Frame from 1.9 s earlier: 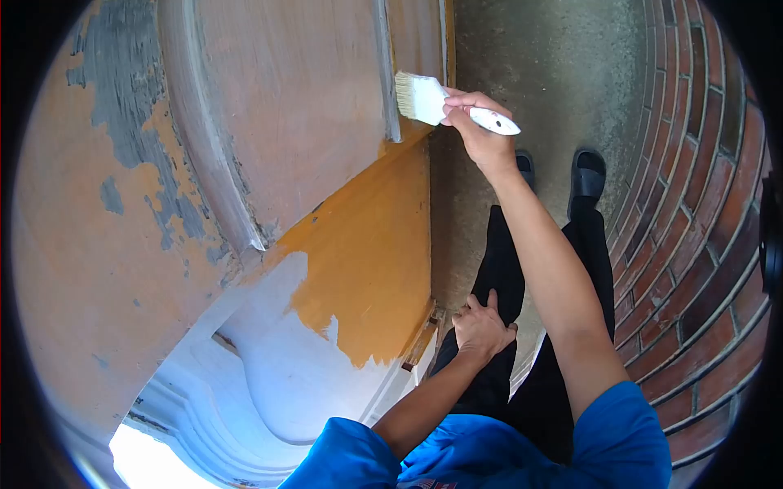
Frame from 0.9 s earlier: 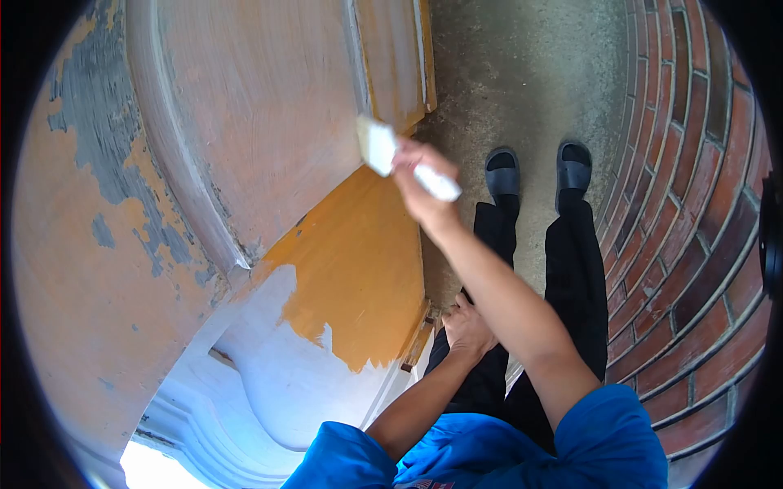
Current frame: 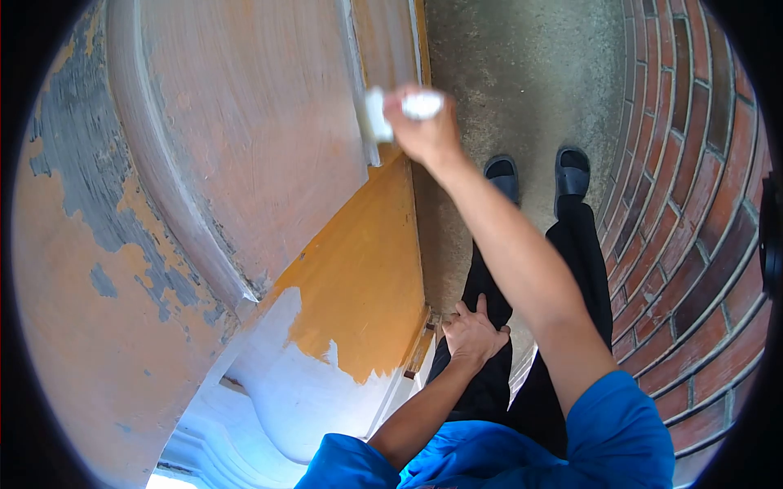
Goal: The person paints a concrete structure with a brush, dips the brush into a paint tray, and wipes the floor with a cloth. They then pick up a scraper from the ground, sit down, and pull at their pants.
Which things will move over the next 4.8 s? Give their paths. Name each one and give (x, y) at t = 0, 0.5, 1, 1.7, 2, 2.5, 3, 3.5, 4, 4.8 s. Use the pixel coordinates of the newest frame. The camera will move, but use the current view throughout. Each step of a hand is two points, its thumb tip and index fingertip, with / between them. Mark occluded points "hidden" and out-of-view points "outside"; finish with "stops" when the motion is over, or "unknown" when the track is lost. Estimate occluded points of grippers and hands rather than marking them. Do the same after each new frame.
white paintbrush: (398, 111) (402, 168) outside outside (404, 105) (442, 89) (409, 219) outside outside (230, 20)
right hand: (387, 109)/(386, 105) (395, 170)/(396, 164) outside outside (392, 111)/(404, 118) (432, 95)/(435, 75) (404, 238)/(402, 231) (321, 12)/outside (339, 5)/outside (206, 77)/(194, 62)

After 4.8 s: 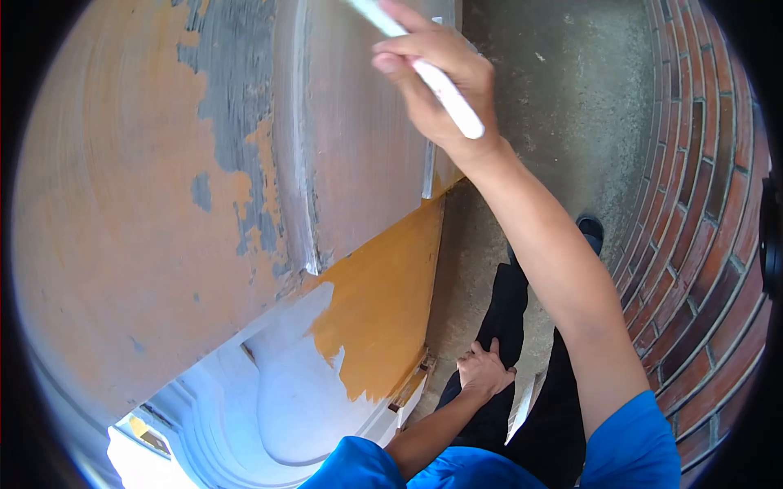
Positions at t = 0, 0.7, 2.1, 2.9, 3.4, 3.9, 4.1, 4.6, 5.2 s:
white paintbrush: (410, 49) (461, 69) (168, 136) hidden outside outside outside (360, 465) (295, 388)
left hand: (511, 369)/(492, 340) (511, 370)/(492, 342) (509, 367)/(490, 343) (510, 371)/(494, 336) (473, 373)/(464, 346) (413, 417)/(424, 403) (415, 412)/(427, 397) (413, 442)/(419, 432) (397, 440)/(407, 425)
right hand: (376, 78)/(375, 63) (431, 73)/(433, 59) (161, 238)/(152, 183) unknown

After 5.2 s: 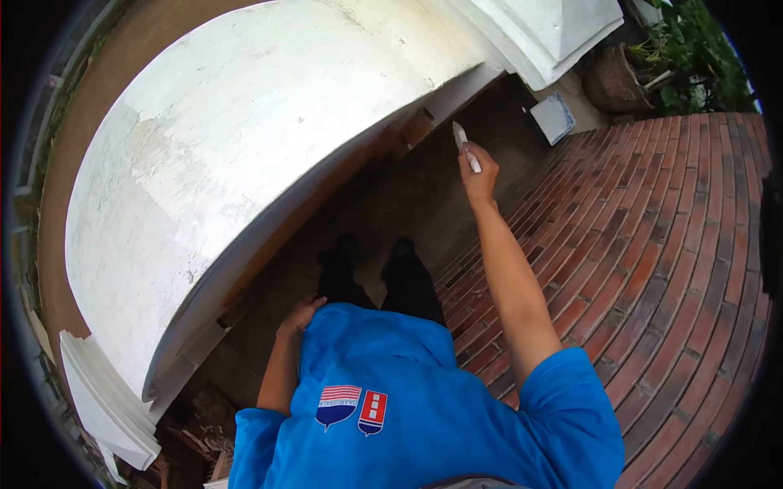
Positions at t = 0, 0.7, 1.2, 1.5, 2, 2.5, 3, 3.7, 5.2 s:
white paintbrush: (466, 147) (428, 230) (408, 175) (408, 157) (412, 151) (424, 158) (420, 151) (427, 157) (410, 148)
left hand: (324, 299)/(315, 298) (354, 293)/(331, 273) (326, 291)/(313, 272) (339, 290)/(325, 269) stops
right hand: (462, 152)/(466, 145) (439, 236)/(435, 231) (414, 180)/(409, 176) (415, 155)/(410, 153) (411, 150)/(413, 149) (417, 160)/(430, 156) (412, 152)/(422, 149) (422, 161)/(427, 158) (402, 155)/(405, 156)

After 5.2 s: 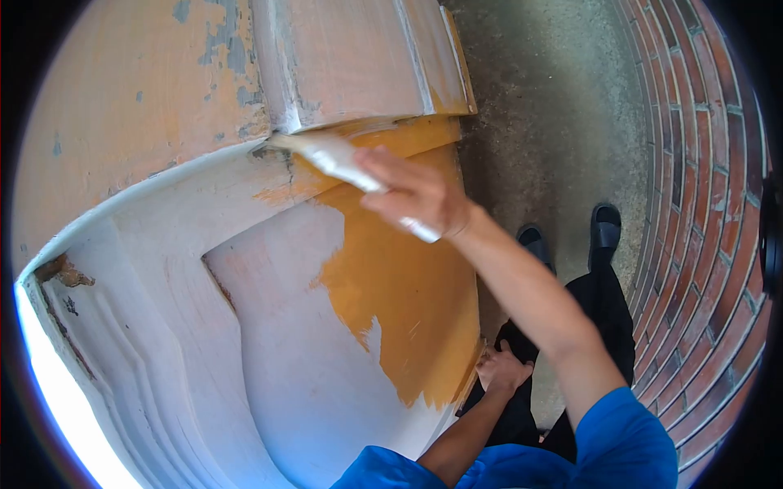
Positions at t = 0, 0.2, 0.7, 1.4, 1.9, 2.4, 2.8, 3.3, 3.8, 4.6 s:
white paintbrush: (361, 178) (431, 156) (385, 172) (456, 150) (459, 167) (450, 149) (487, 124) (491, 126) (476, 108) (488, 81)
left hand: (526, 362)/(501, 347) (527, 363)/(500, 348) (523, 367)/(500, 347) (513, 359)/(496, 351) (521, 359)/(498, 347) (529, 354)/(500, 338) (527, 359)/(500, 339) (530, 356)/(502, 336) (526, 355)/(498, 335) (528, 344)/(499, 324)
right hand: (371, 201)/(368, 203) (433, 170)/(429, 166) (381, 166)/(383, 166) (454, 157)/(453, 152) (458, 173)/(460, 158) (450, 150)/(448, 143) (485, 126)/(485, 117) (490, 131)/(491, 121) (470, 110)/(472, 107) (485, 80)/(487, 73)

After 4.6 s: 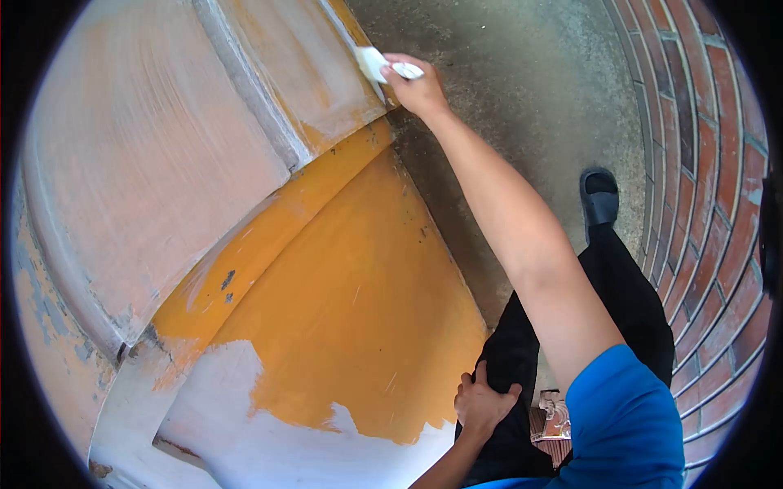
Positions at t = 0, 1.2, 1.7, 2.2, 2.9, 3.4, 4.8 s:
white paintbrush: (388, 68) (346, 163) (334, 166) (414, 109) (420, 104) (490, 155) (340, 66)
left hand: (516, 386)/(481, 364) (519, 392)/(484, 369) (522, 393)/(488, 372) (522, 395)/(487, 373) (523, 391)/(487, 369) (537, 390)/(496, 368) (540, 343)/(496, 312)
right hand: (383, 69)/(384, 57) (348, 185)/(341, 172) (333, 186)/(331, 174) (411, 106)/(413, 102) (417, 99)/(417, 100) (491, 146)/(488, 145) (339, 70)/(334, 60)

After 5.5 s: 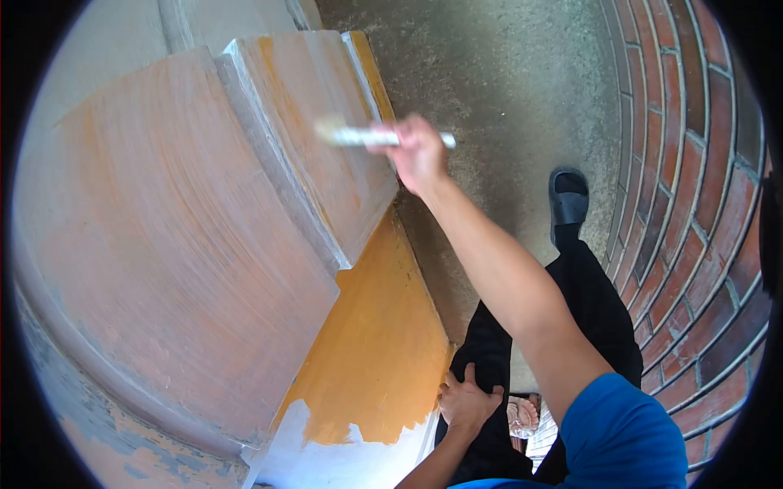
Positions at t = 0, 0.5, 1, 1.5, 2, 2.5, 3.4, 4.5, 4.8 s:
white paintbrush: (384, 137) (322, 51) (345, 78) (402, 249) (401, 189) (421, 174) (352, 48) (405, 170) (377, 31)
left hand: (497, 389)/(467, 366) (497, 390)/(470, 368) (498, 391)/(470, 369) (499, 393)/(472, 371) (498, 394)/(472, 372) (494, 393)/(469, 372) (479, 380)/(452, 357) (486, 385)/(460, 361) (486, 384)/(459, 361)
right hand: (403, 133)/(403, 133) (328, 37)/(331, 45) (344, 52)/(343, 63) (426, 249)/(427, 250) (420, 179)/(418, 185) (428, 158)/(427, 161) (347, 20)/(345, 24) (406, 172)/(399, 157) (370, 37)/(368, 21)

